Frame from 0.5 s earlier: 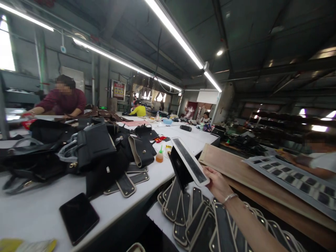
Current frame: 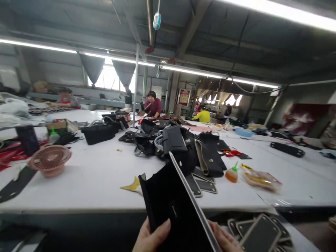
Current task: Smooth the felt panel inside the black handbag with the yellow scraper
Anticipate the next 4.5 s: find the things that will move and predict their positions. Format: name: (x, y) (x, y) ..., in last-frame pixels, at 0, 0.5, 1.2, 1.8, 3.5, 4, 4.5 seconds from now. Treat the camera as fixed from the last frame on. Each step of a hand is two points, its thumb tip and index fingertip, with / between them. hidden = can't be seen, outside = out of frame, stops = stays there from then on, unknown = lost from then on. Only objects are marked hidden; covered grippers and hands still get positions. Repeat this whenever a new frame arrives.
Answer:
cream-edged felt panel insert: (176, 206) (175, 228) (166, 222) (169, 246) outside outside outside
left hand: (168, 216)/(169, 205) (172, 246)/(169, 232) outside outside unknown

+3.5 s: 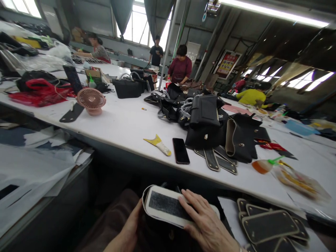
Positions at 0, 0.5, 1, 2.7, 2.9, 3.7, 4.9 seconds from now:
cream-edged felt panel insert: (177, 209) (177, 211) (177, 207) (181, 209) (182, 210) (184, 211) (186, 210)
right hand: (186, 226)/(179, 198) (188, 228)/(178, 204) (183, 212)/(175, 197) (156, 207)/(151, 206) (155, 208)/(149, 204) (154, 212)/(150, 204) (154, 211)/(152, 201)

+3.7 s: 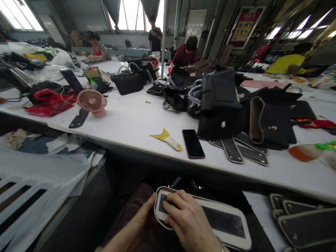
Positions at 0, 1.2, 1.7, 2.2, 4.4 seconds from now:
black handbag with cream lining: (181, 238) (184, 234) (186, 231) (188, 228) (211, 219)
cream-edged felt panel insert: (202, 218) (204, 216) (205, 216) (206, 214) (212, 213)
right hand: (167, 217)/(161, 210) (167, 216)/(162, 207) (165, 213)/(164, 204) (167, 212)/(164, 203) (233, 209)/(218, 205)

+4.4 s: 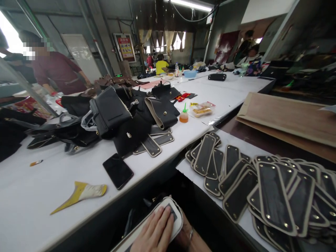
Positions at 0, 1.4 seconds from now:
left hand: outside/(172, 216) (185, 241)/(180, 213)
right hand: (169, 197)/(161, 206) (178, 199)/(163, 207)

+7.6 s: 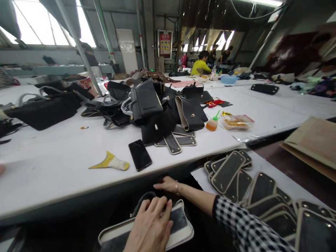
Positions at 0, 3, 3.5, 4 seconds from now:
black handbag with cream lining: (147, 228) (114, 250) (117, 244) (134, 240)
cream-edged felt panel insert: (144, 231) (119, 251) (120, 248) (119, 247)
right hand: (156, 185)/(159, 188) (97, 231)/(97, 242) (100, 233)/(103, 235) (109, 233)/(102, 227)

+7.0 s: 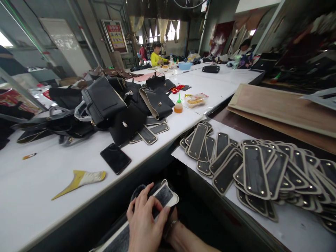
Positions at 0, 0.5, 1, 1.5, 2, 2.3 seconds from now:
black handbag with cream lining: (144, 228) (147, 225) (146, 231) outside outside outside
cream-edged felt panel insert: (139, 224) (140, 221) (136, 224) (134, 234) stops
left hand: (162, 207)/(161, 213) (162, 207)/(160, 214) (162, 204)/(161, 212) (162, 206)/(160, 213) (153, 217)/(155, 221) (146, 230)/(149, 235)

